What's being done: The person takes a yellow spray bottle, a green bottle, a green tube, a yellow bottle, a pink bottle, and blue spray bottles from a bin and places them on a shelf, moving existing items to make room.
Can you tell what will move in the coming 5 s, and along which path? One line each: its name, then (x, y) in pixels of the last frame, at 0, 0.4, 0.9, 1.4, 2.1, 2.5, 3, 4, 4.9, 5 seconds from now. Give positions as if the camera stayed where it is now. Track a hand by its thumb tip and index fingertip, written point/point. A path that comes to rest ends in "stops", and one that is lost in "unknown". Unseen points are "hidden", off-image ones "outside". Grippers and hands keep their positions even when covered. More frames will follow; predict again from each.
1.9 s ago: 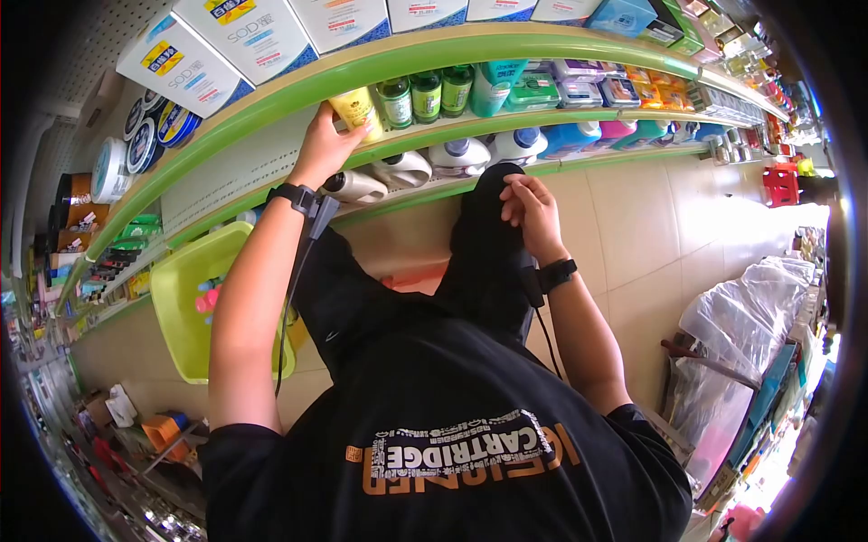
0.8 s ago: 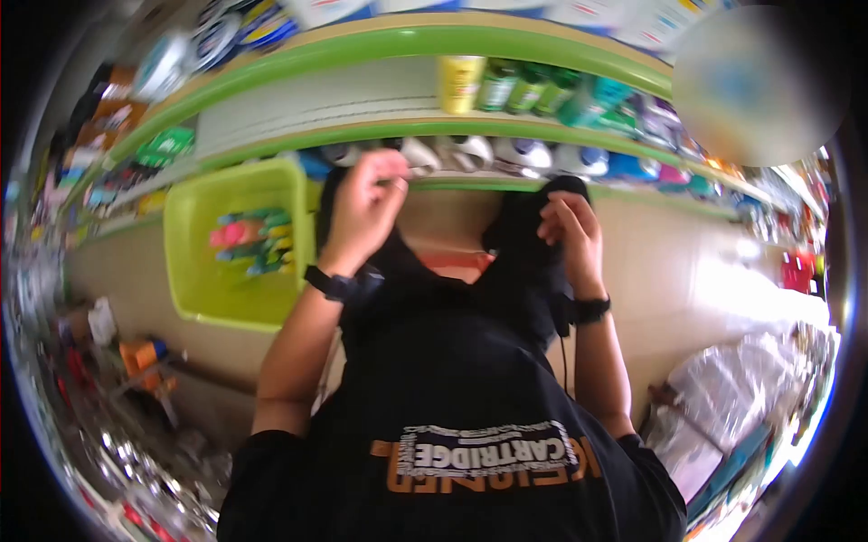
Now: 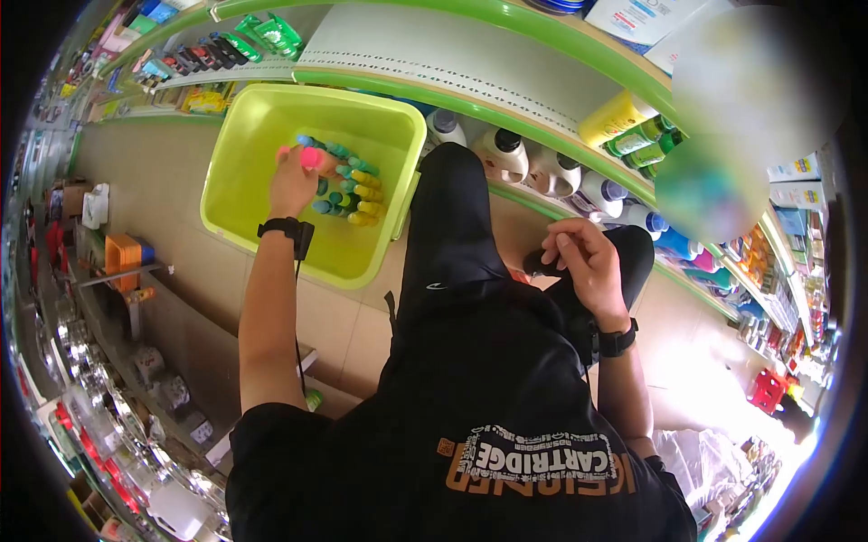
light pink bottle with pink cap: (319, 161) (319, 167) (312, 179) (585, 286) (608, 263) (609, 261) (612, 273) (671, 305) (668, 294) (667, 294)
green glass bottle: (342, 201) (342, 201) (342, 201) (342, 201) (339, 196) (326, 198) (347, 191) (519, 77) (567, 90) (560, 90)
left hand: (311, 166)/(299, 149) (312, 165)/(300, 153) (235, 188)/(219, 176) (539, 242)/(537, 214) (338, 200)/(333, 187) (308, 197)/(300, 188) (259, 150)/(269, 170) (460, 26)/(452, 39) (579, 66)/(571, 47) (567, 71)/(561, 51)
right hand: (561, 238)/(552, 231) (569, 243)/(559, 236) (561, 239)/(551, 228) (544, 310)/(552, 259) (574, 273)/(580, 242) (581, 264)/(583, 240) (585, 274)/(585, 246) (659, 291)/(643, 280) (661, 281)/(638, 274) (661, 281)/(639, 274)

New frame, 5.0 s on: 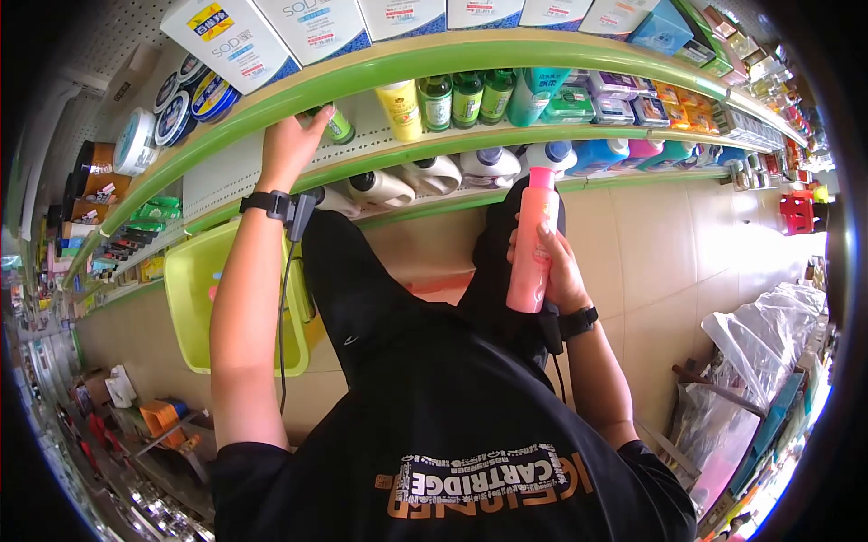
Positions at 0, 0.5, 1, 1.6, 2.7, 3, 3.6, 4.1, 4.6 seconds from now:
light pink bottle with pink cap: (533, 241) (529, 237) (533, 229) (529, 224) (480, 249) (421, 265) (411, 263) (405, 272) (401, 277)
green glass bottle: (334, 125) (365, 103) hidden hidden hidden hidden hidden hidden hidden
left hand: (324, 107)/(313, 93) (360, 95)/(353, 85) (366, 81)/(364, 70) (366, 67)/(365, 59) (424, 282)/(434, 268) (421, 300)/(426, 263) (414, 295)/(417, 261) (413, 302)/(416, 264) (396, 296)/(416, 267)
right hand: (544, 222)/(522, 228) (539, 219)/(518, 225) (541, 212)/(518, 219) (540, 209)/(513, 208) (493, 220)/(461, 234) (432, 267)/(419, 236) (428, 276)/(418, 234) (416, 278)/(414, 238) (429, 263)/(421, 250)

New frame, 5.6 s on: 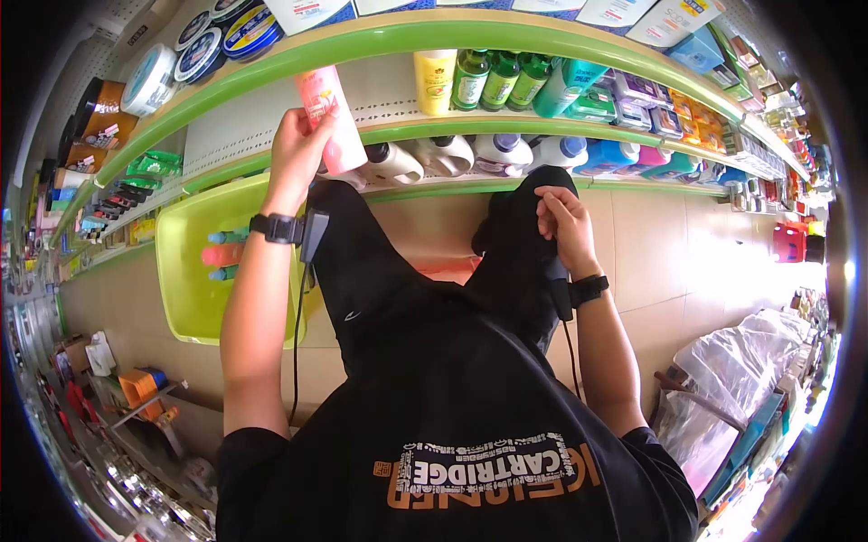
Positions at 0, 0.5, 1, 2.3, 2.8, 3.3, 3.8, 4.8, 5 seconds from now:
light pink bottle with pink cap: (330, 115) (375, 85) (391, 84) stops
coral pink bottle with flower label: (224, 255) (224, 255) (224, 255) (224, 255) (229, 254) (165, 286) (406, 262) (407, 248) (399, 240)
left hand: (332, 110)/(324, 115) (385, 98)/(361, 78) (404, 102)/(380, 80) (207, 256)/(191, 251) (218, 256)/(208, 254) (160, 298)/(152, 299) (341, 240)/(348, 226) (405, 253)/(407, 232) (395, 238)/(400, 222)
right hand: (548, 193)/(537, 193) (549, 193)/(539, 192) (546, 190)/(535, 190) (535, 183)/(525, 182) (492, 199)/(481, 197) (448, 201)/(438, 201) (416, 271)/(409, 255) (416, 267)/(414, 248) (425, 256)/(423, 234)

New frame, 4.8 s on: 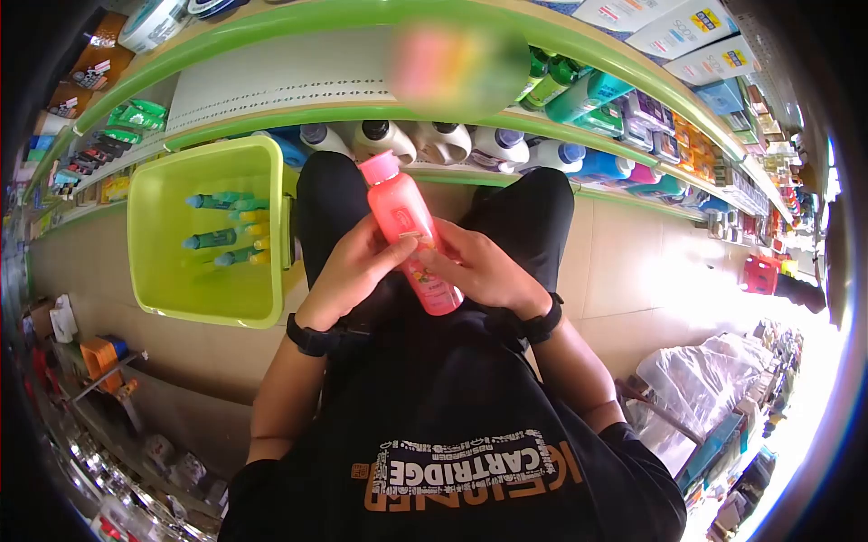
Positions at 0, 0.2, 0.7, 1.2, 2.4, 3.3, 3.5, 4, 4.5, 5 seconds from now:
coral pink bottle with flower label: (411, 234) (403, 225) (348, 80) (369, 59) stops
blue spray bottle: (236, 256) (236, 256) hidden hidden (231, 259) (182, 277) (270, 246) (420, 215) (390, 206) (403, 233)
blue spray bottle: (210, 240) (210, 240) (210, 240) (210, 240) (210, 240) (210, 240) (210, 240) (215, 240) (177, 265) (311, 244)
left hand: (414, 240)/(415, 217) (405, 223)/(408, 206) (355, 62)/(341, 65) (369, 51)/(362, 29) (225, 268)/(212, 251) (140, 296)/(146, 281) (180, 252)/(195, 240) (203, 242)/(198, 233) (151, 281)/(150, 278) (236, 202)/(261, 196)
right hand: (424, 256)/(420, 235) (434, 245)/(430, 222) (538, 207)/(528, 198) (535, 200)/(525, 194) (269, 241)/(267, 236) (227, 282)/(207, 245) (299, 281)/(284, 245) (407, 254)/(421, 228) (374, 249)/(392, 230) (384, 277)/(382, 258)

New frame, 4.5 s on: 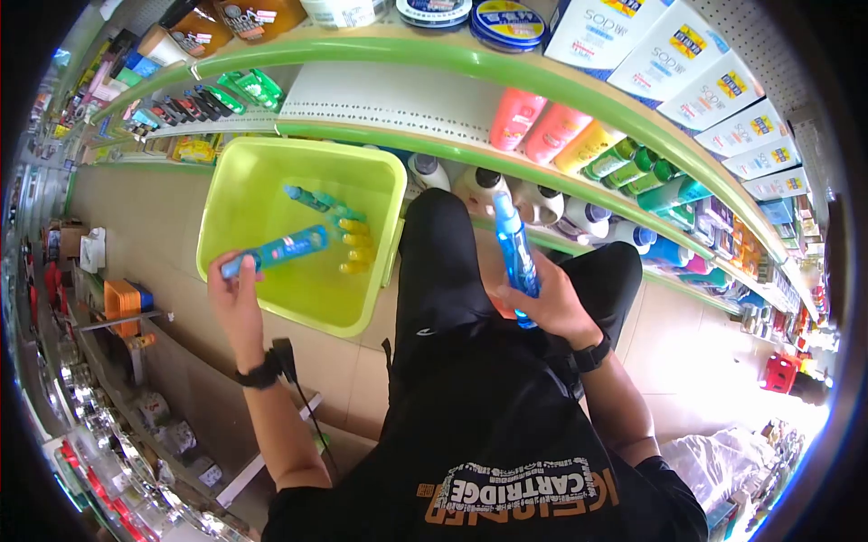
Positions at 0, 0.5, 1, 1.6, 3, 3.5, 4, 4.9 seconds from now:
blue spray bottle: (515, 257) (529, 285) (567, 285) (553, 269) (546, 275) (545, 275) (560, 271) (571, 271)
blue spray bottle: (277, 251) (453, 276) (512, 250) (514, 260) (520, 276) (521, 277) (500, 247) (472, 108)
left hand: (248, 258)/(245, 254) (403, 217)/(420, 218) (525, 284)/(518, 248) (520, 298)/(519, 264) (524, 306)/(526, 278) (526, 303)/(525, 283) (506, 260)/(502, 245) (475, 120)/(468, 105)
right hand: (500, 293)/(514, 279) (510, 320)/(505, 302) (543, 317)/(540, 298) (552, 295)/(542, 276) (545, 303)/(538, 280) (544, 304)/(538, 279) (558, 302)/(555, 274) (569, 293)/(566, 270)

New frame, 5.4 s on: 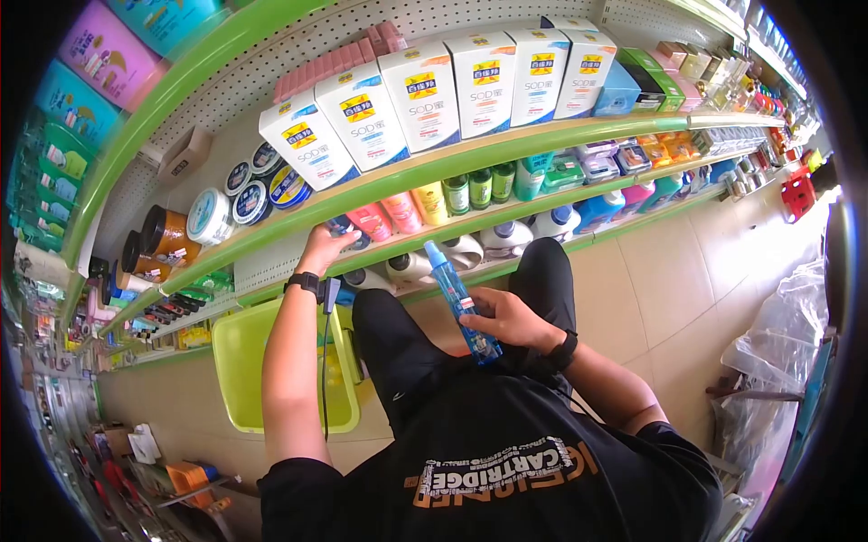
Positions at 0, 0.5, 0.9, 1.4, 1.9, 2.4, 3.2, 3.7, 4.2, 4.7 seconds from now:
blue spray bottle: (462, 302) (460, 306) (457, 308) (461, 307) (461, 311) (428, 328) (360, 317) (311, 246) (326, 234) (328, 236)
left hand: (359, 235)/(352, 219) (360, 233)/(356, 218) (365, 235)/(362, 220) (363, 239)/(359, 223) (379, 311)/(380, 300) (445, 351)/(435, 327) (360, 307)/(371, 312) (319, 241)/(313, 242) (341, 250)/(332, 240) (324, 268)/(314, 258)
right hand: (463, 320)/(461, 304) (462, 324)/(458, 306) (459, 326)/(456, 307) (463, 326)/(461, 309) (464, 327)/(462, 315) (447, 323)/(441, 311) (461, 316)/(453, 314) (467, 319)/(460, 318) (463, 319)/(456, 319) (459, 320)/(451, 320)

